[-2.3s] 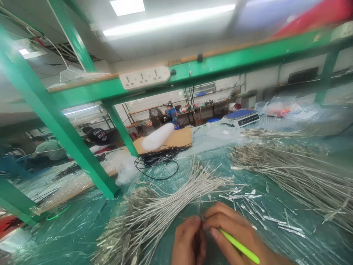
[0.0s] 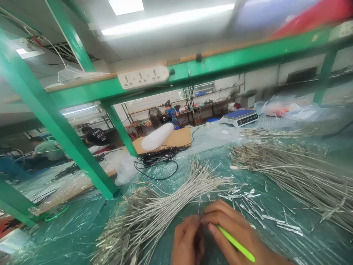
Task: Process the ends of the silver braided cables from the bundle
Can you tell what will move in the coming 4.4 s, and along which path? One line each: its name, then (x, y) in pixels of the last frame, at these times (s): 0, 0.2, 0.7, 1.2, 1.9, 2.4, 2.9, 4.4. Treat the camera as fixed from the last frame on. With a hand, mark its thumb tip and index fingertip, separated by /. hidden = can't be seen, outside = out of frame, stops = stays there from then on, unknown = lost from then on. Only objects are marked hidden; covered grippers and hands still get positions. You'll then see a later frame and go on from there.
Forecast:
neon green craft knife: (236, 244) (229, 256) (237, 242) (240, 247) (238, 245) (236, 243) (238, 249) (237, 244)
silver braided cable: (199, 213) (195, 226) (199, 212) (197, 211) (203, 213) (196, 212) (202, 214) (198, 212)
left hand: (199, 214)/(203, 238) (198, 215)/(197, 233) (199, 214)/(201, 238) (198, 213)/(201, 234) (203, 215)/(206, 237) (196, 213)/(201, 239) (198, 215)/(205, 233) (198, 214)/(201, 238)
right hand: (214, 228)/(203, 231) (209, 244)/(198, 244) (215, 226)/(206, 231) (215, 231)/(204, 233) (216, 226)/(204, 221) (214, 228)/(205, 235) (214, 232)/(202, 228) (213, 226)/(205, 234)

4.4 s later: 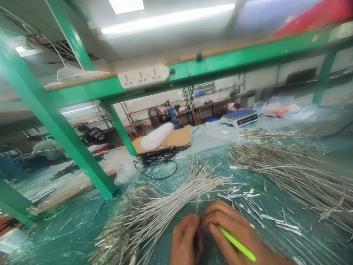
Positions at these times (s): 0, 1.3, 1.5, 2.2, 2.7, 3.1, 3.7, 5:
neon green craft knife: (236, 243) (235, 245) (235, 244) (236, 244) (237, 244) (237, 244) (232, 235) (241, 238)
left hand: (197, 213)/(200, 237) (196, 213)/(200, 238) (197, 213)/(199, 238) (197, 214)/(200, 238) (198, 214)/(200, 237) (198, 213)/(202, 236) (195, 213)/(205, 229) (194, 214)/(205, 230)
right hand: (213, 226)/(204, 233) (213, 229)/(203, 233) (214, 227)/(203, 233) (214, 227)/(203, 234) (216, 227)/(206, 233) (215, 227)/(205, 235) (213, 221)/(205, 229) (219, 221)/(207, 220)

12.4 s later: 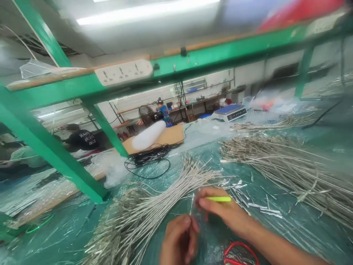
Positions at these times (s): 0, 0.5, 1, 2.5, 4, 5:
neon green craft knife: (218, 199) (218, 204) (228, 185) (225, 215) (224, 222) (222, 229)
silver braided cable: (191, 213) (195, 214) (190, 213) (185, 211) stops
left hand: (189, 215)/(199, 230) (193, 218)/(203, 236) (187, 214)/(197, 230) (184, 213)/(193, 225) (184, 213)/(193, 226) (183, 212)/(190, 230)
right hand: (200, 201)/(199, 208) (196, 206)/(201, 213) (207, 183)/(209, 193) (199, 210)/(202, 224) (200, 215)/(198, 226) (200, 222)/(194, 232)

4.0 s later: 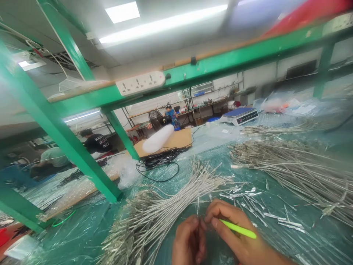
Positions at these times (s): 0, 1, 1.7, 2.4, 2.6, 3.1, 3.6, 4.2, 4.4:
neon green craft knife: (238, 229) (237, 235) (238, 236) (239, 237) (240, 236) (241, 235) (239, 234) (232, 232) (235, 226)
left hand: (196, 217)/(205, 231) (194, 216)/(203, 234) (195, 216)/(204, 233) (195, 216)/(204, 234) (195, 216)/(205, 231) (195, 216)/(204, 233) (195, 217)/(203, 235) (194, 218)/(202, 235) (197, 220)/(204, 238)
right hand: (213, 219)/(211, 231) (213, 226)/(207, 236) (213, 225)/(206, 232) (216, 226)/(207, 231) (217, 224)/(209, 231) (217, 222)/(210, 228) (216, 222)/(209, 228) (214, 218)/(202, 215) (220, 204)/(209, 200)

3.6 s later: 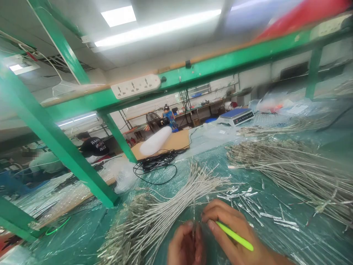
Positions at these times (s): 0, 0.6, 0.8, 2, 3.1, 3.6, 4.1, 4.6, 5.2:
neon green craft knife: (234, 236) (228, 234) (230, 228) (239, 215) (231, 237) (239, 212) (233, 243) stops
left hand: (192, 220)/(200, 238) (191, 221)/(199, 239) (193, 223)/(200, 241) (191, 218)/(201, 234) (196, 219)/(206, 237) (199, 221)/(207, 238) (187, 216)/(198, 230) (188, 218)/(198, 237) (190, 219)/(198, 240)
right hand: (212, 225)/(205, 231) (211, 221)/(199, 218) (216, 206)/(206, 202) (219, 205)/(210, 203) (212, 224)/(203, 230) (221, 200)/(213, 197) (212, 231)/(202, 237) (210, 236)/(200, 246) (210, 235)/(202, 245)

